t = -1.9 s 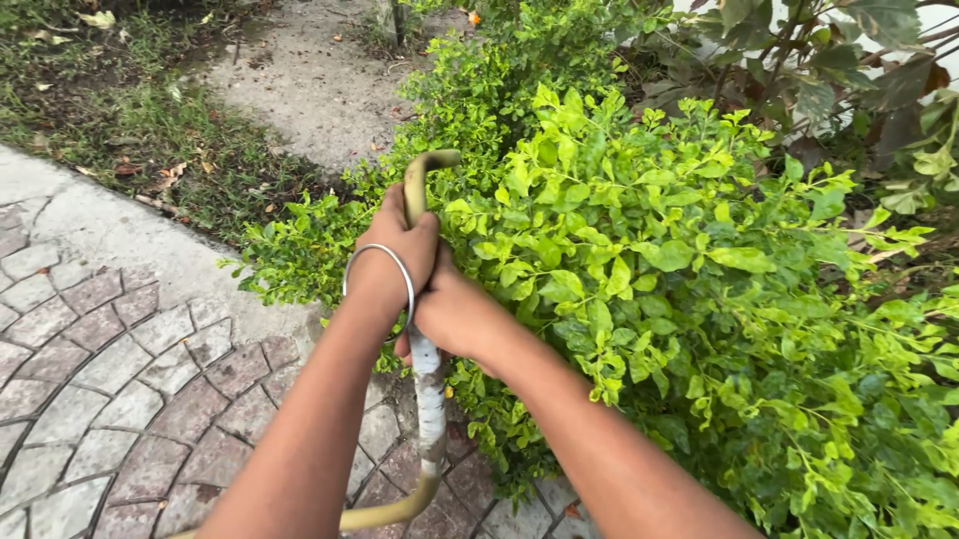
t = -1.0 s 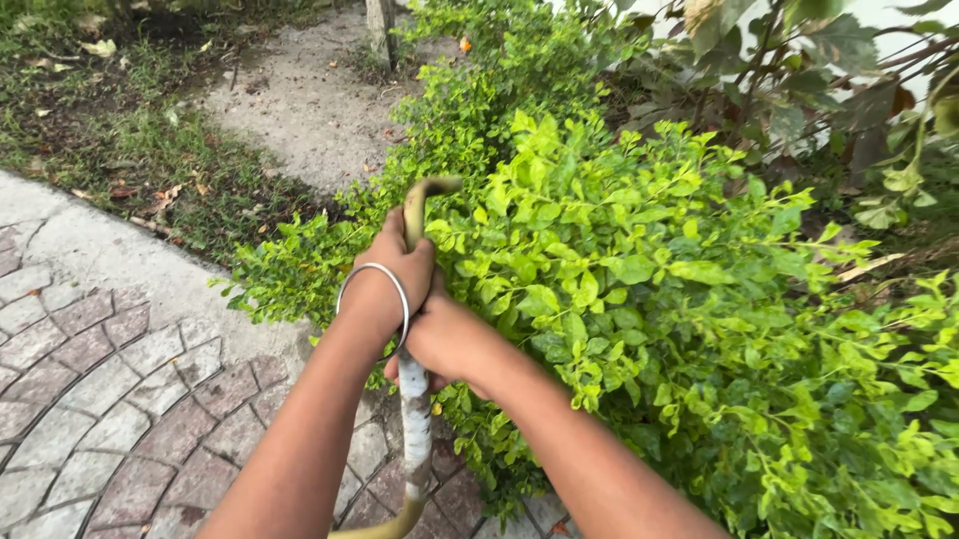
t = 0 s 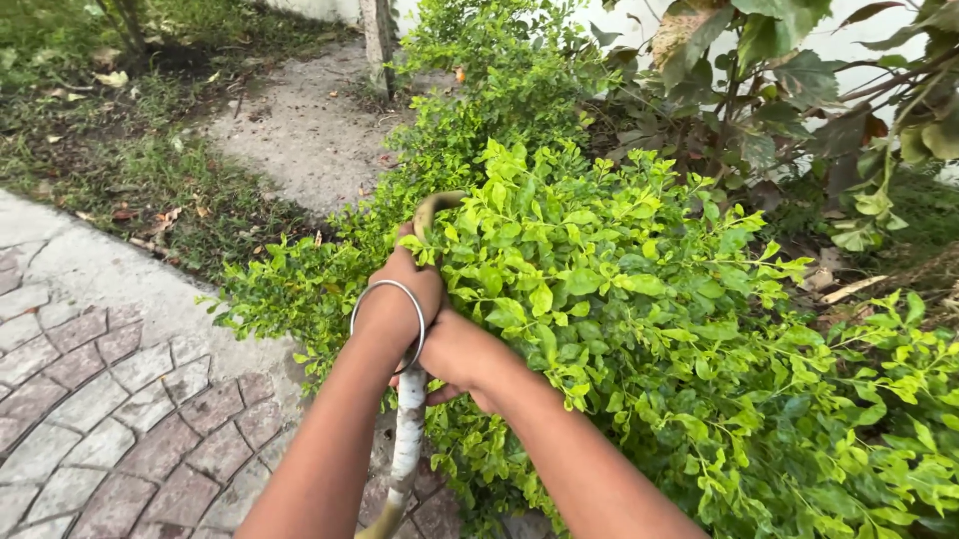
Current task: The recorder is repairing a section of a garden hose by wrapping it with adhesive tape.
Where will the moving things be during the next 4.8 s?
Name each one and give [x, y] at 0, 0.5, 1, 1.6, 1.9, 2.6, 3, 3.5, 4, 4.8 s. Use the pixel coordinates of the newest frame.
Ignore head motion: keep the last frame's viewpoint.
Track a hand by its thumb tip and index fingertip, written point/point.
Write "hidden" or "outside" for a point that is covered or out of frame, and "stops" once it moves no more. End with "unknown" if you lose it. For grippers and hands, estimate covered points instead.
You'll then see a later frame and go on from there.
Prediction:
yellow garden hose with white tape: [409, 422] [400, 426] [405, 422] [423, 370] [427, 366] [415, 370] [413, 370] [402, 386] [398, 398] [386, 400]
left hand: [429, 267]/[406, 222] [421, 259]/[400, 221] [420, 260]/[402, 225] [450, 262]/[456, 291] [451, 272]/[464, 276] [440, 276]/[443, 285] [445, 272]/[446, 280] [441, 258]/[440, 253] [441, 265]/[441, 262] [421, 258]/[413, 265]
right hand: [385, 335]/[380, 343] [387, 337]/[388, 317] [377, 327]/[392, 317] [454, 245]/[445, 253] [449, 258]/[443, 256] [449, 258]/[435, 275] [441, 264]/[431, 274] [436, 264]/[437, 246] [434, 266]/[445, 252] [415, 280]/[402, 282]

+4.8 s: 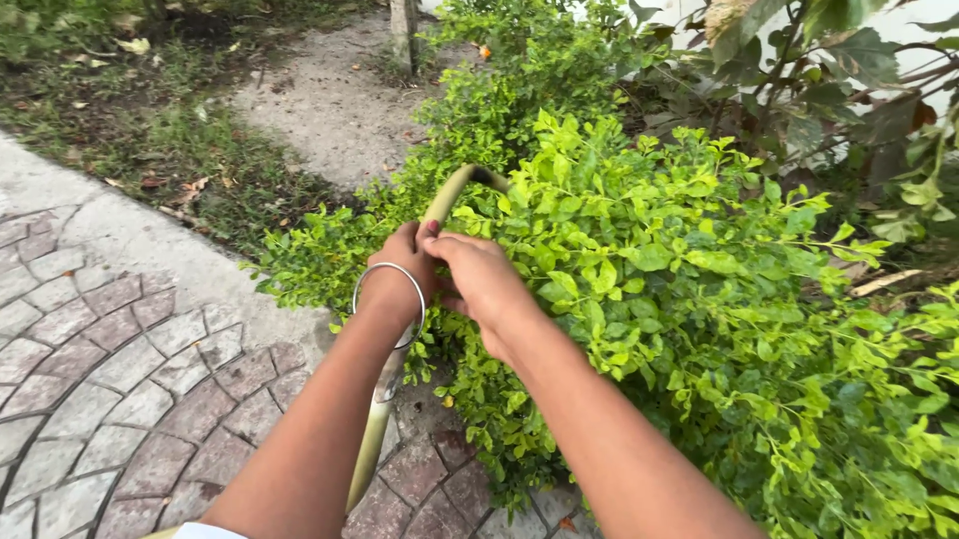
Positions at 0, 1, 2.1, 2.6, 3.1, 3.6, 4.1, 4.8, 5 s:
yellow garden hose with white tape: [394, 359] [401, 291] [378, 210] [407, 185] [391, 197] [404, 236] [397, 255] [426, 277] [431, 279]
left hand: [432, 221]/[424, 229] [443, 166]/[426, 186] [424, 82]/[418, 88] [445, 100]/[435, 104] [432, 115]/[426, 121] [410, 162]/[404, 173] [401, 184]/[387, 180] [434, 209]/[417, 200] [439, 216]/[418, 204]
right hand: [426, 240]/[414, 243] [419, 170]/[422, 169] [411, 124]/[414, 110] [410, 162]/[408, 170] [400, 184]/[393, 185] [394, 256]/[401, 276] [392, 285]/[400, 304] [419, 310]/[425, 330] [424, 307]/[427, 331]

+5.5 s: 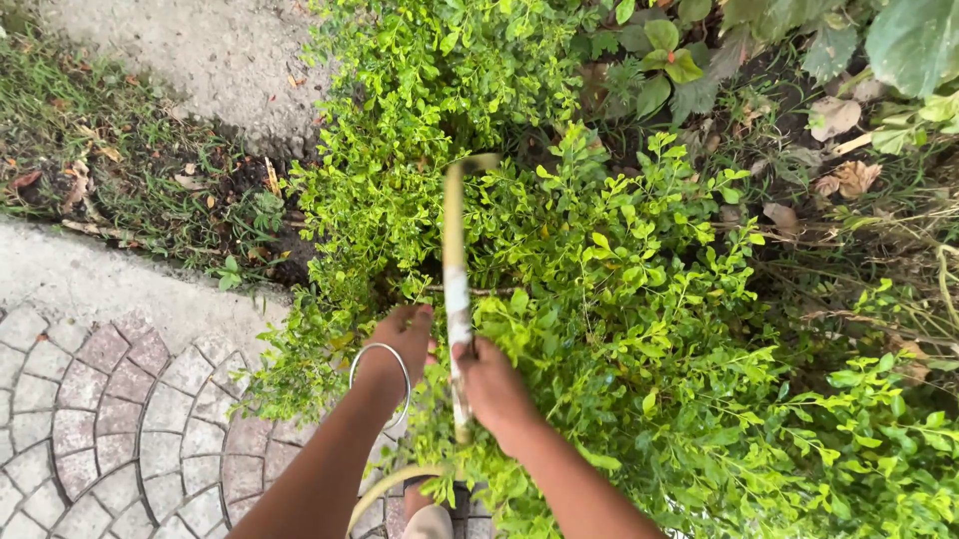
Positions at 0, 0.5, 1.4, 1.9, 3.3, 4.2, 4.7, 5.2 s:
yellow garden hose with white tape: [458, 322] [447, 291] [413, 301] [404, 298] [401, 311] [396, 321] [412, 321] [417, 327]
left hand: [426, 310]/[423, 311] [426, 333]/[451, 361] [397, 333]/[421, 368] [391, 329]/[417, 362] [383, 308]/[415, 347] [392, 280]/[395, 329] [406, 285]/[399, 318] [426, 309]/[434, 329]
right hand: [458, 350]/[448, 361] [439, 324]/[425, 343] [409, 343]/[397, 342] [397, 349]/[401, 321] [391, 299]/[409, 263] [406, 311]/[402, 295] [398, 384]/[400, 400] [395, 439]/[384, 429]

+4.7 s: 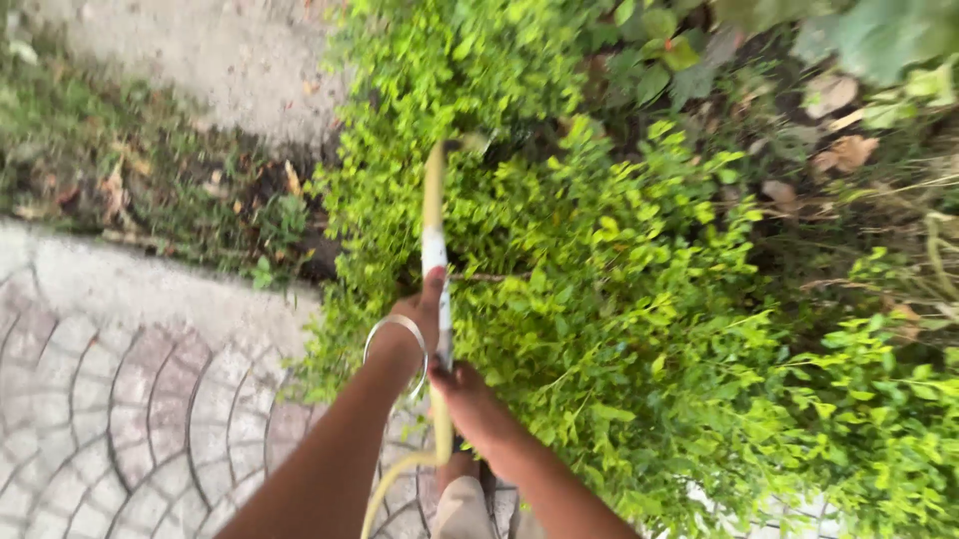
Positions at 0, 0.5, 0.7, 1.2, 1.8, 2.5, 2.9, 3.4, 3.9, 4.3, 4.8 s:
yellow garden hose with white tape: [441, 307] [446, 312] [457, 305] [472, 288] [442, 256] [374, 302] [396, 292] [449, 298] [483, 297] [480, 303] [483, 312]
left hand: [434, 273]/[428, 305] [455, 293]/[463, 312] [466, 294]/[466, 314] [468, 279]/[457, 276] [445, 227]/[454, 216] [379, 238]/[377, 235] [388, 227]/[375, 208] [437, 226]/[430, 210] [470, 238]/[458, 211] [471, 247]/[460, 218] [460, 245]/[460, 215]
right hand: [431, 364]/[433, 381] [429, 419]/[418, 409] [424, 416]/[415, 418] unknown

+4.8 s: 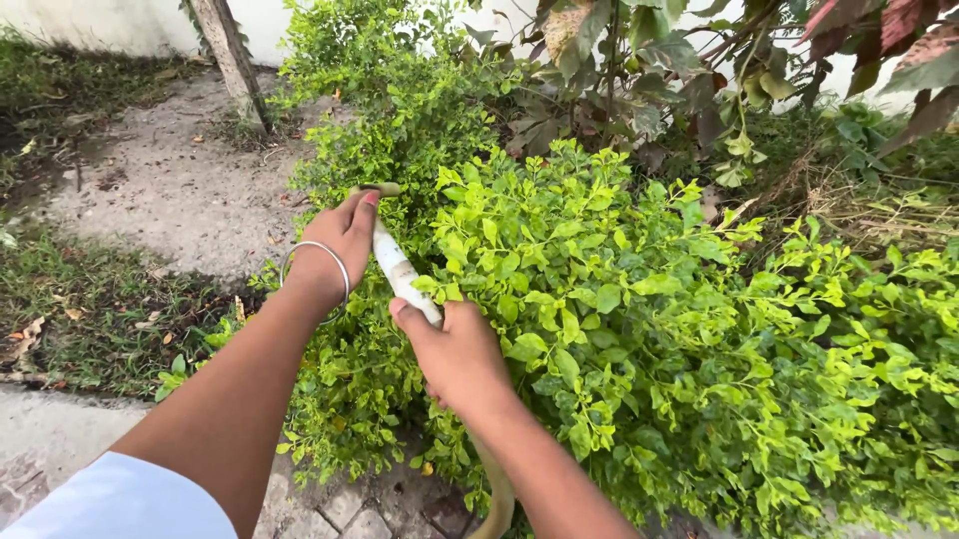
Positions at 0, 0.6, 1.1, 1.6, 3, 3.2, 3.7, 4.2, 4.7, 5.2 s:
yellow garden hose with white tape: [402, 279] [412, 310] [442, 384] [436, 305] [316, 416] [320, 410] [333, 420] [336, 434] [335, 447] [335, 457]
left hand: [371, 198]/[375, 197] [376, 227]/[365, 216] [370, 215]/[376, 217] [417, 188]/[433, 224] [403, 299]/[408, 275] [406, 293]/[404, 240] [393, 292]/[412, 265] [383, 304]/[398, 266] [374, 296]/[374, 249] [365, 296]/[353, 296]
right hand: [395, 305]/[418, 345] [375, 276]/[384, 279] [376, 266]/[370, 251] [462, 180]/[433, 198] [341, 315]/[336, 325] [347, 309]/[339, 329] [344, 304]/[333, 335] [337, 319]/[333, 336] [328, 322]/[339, 339] [320, 338]/[310, 364]

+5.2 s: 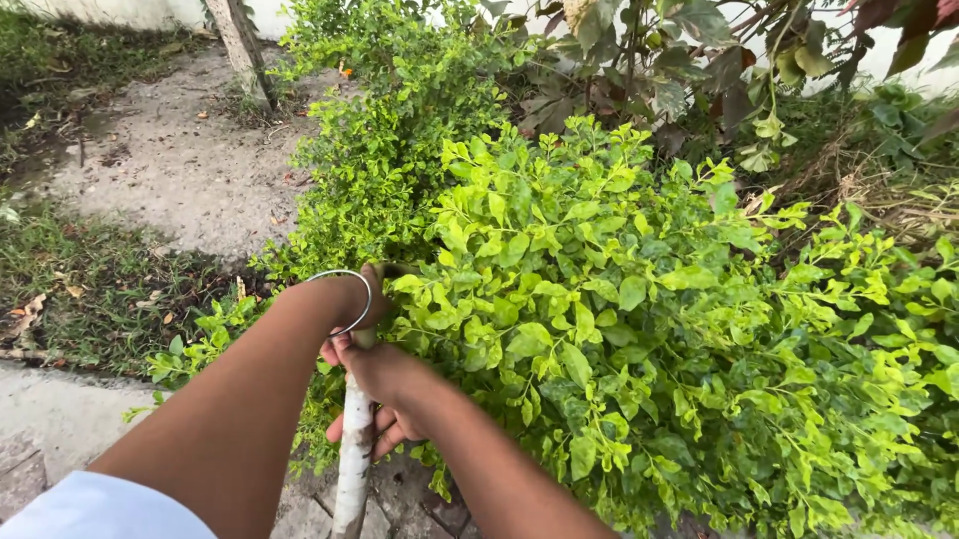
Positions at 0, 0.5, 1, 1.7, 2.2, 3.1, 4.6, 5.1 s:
yellow garden hose with white tape: [355, 457] [364, 461] [370, 461] [391, 422] [399, 433] [407, 448] [377, 461] [414, 458]
left hand: [386, 287]/[372, 287] [376, 293]/[356, 257] [384, 292]/[351, 244] [387, 271]/[347, 208] [400, 278]/[401, 225] [401, 291]/[387, 241] [350, 290]/[345, 224] [421, 295]/[403, 269]
right hand: [340, 333]/[328, 359] [326, 338]/[348, 383] [339, 337]/[355, 372] [374, 291]/[367, 286] [389, 283]/[383, 277] [380, 301]/[378, 294] [330, 312]/[328, 295] [385, 299]/[384, 310]

